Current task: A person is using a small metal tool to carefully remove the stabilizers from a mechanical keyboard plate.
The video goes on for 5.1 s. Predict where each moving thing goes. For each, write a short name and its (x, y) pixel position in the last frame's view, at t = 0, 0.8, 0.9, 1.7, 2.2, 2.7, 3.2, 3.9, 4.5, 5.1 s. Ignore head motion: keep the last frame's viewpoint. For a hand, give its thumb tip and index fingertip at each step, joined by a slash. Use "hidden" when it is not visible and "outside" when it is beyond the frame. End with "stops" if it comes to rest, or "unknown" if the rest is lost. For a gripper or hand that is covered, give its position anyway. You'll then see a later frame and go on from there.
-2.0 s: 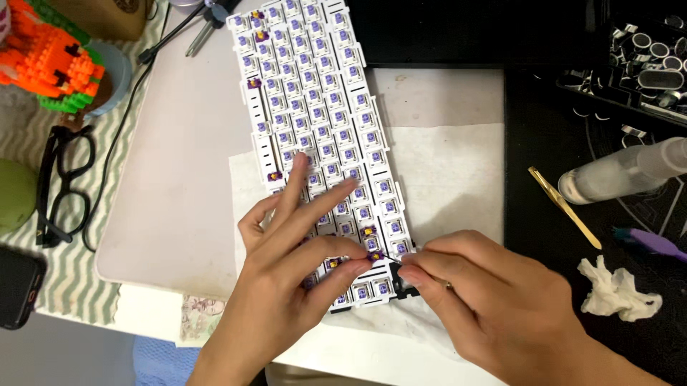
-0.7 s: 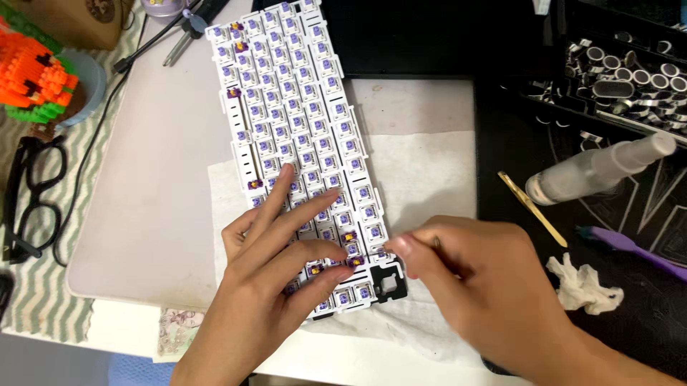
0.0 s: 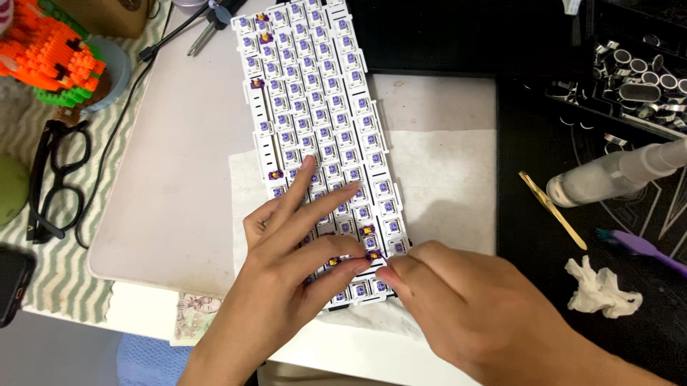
small metal screwdriver: (391, 264) (412, 234) (413, 234) (413, 252) (412, 278) (417, 279) (415, 269) (393, 260) (398, 291) (411, 268)
right hand: (391, 281)/(396, 276) (410, 219)/(424, 259) (410, 219)/(425, 261) (404, 251)/(421, 272) (406, 278)/(407, 285) (416, 287)/(406, 281) (430, 282)/(421, 276) (399, 278)/(428, 305) (394, 296)/(399, 275) (421, 282)/(420, 291)

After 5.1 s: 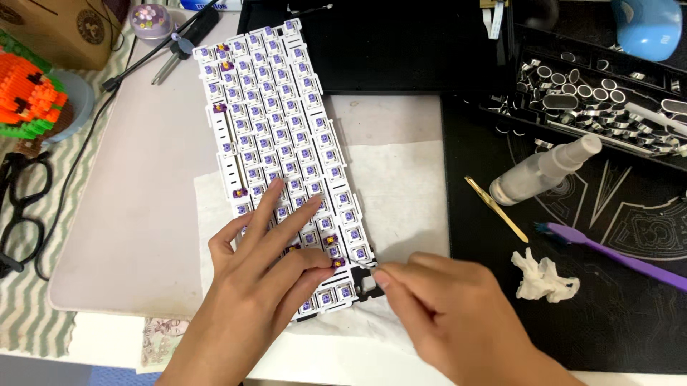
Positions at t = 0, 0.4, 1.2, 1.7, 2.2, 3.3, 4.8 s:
left hand: (328, 272)/(322, 270) (329, 267)/(318, 265) (311, 257)/(343, 250) (307, 263)/(345, 249) (367, 333)/(319, 270) (355, 293)/(326, 272) (345, 296)/(314, 271)
right hand: (383, 283)/(383, 292) (376, 281)/(396, 306) (372, 276)/(419, 306) (371, 274)/(417, 307) (376, 277)/(366, 290) (377, 278)/(364, 285) (378, 275)/(377, 294)

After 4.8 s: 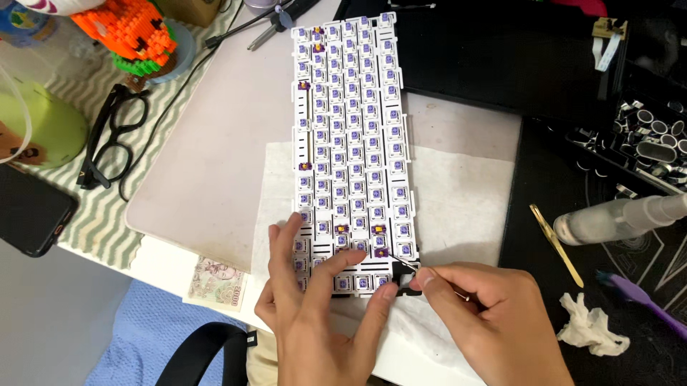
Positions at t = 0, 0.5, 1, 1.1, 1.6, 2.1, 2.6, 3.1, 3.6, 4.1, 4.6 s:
left hand: (389, 291)/(366, 259) (389, 285)/(401, 279) (391, 282)/(379, 266) (390, 281)/(380, 266) (388, 278)/(381, 260) (388, 280)/(377, 260) (386, 281)/(375, 258) (387, 284)/(374, 258) (385, 284)/(373, 260) (382, 287)/(366, 277) (389, 286)/(321, 218)
right hand: (422, 280)/(415, 299) (416, 280)/(431, 312) (415, 282)/(426, 315) (414, 282)/(434, 320) (415, 280)/(428, 314) (428, 284)/(419, 292) (416, 274)/(423, 300) (409, 271)/(390, 271) (405, 275)/(406, 295) (411, 277)/(404, 280) (417, 266)/(433, 296)

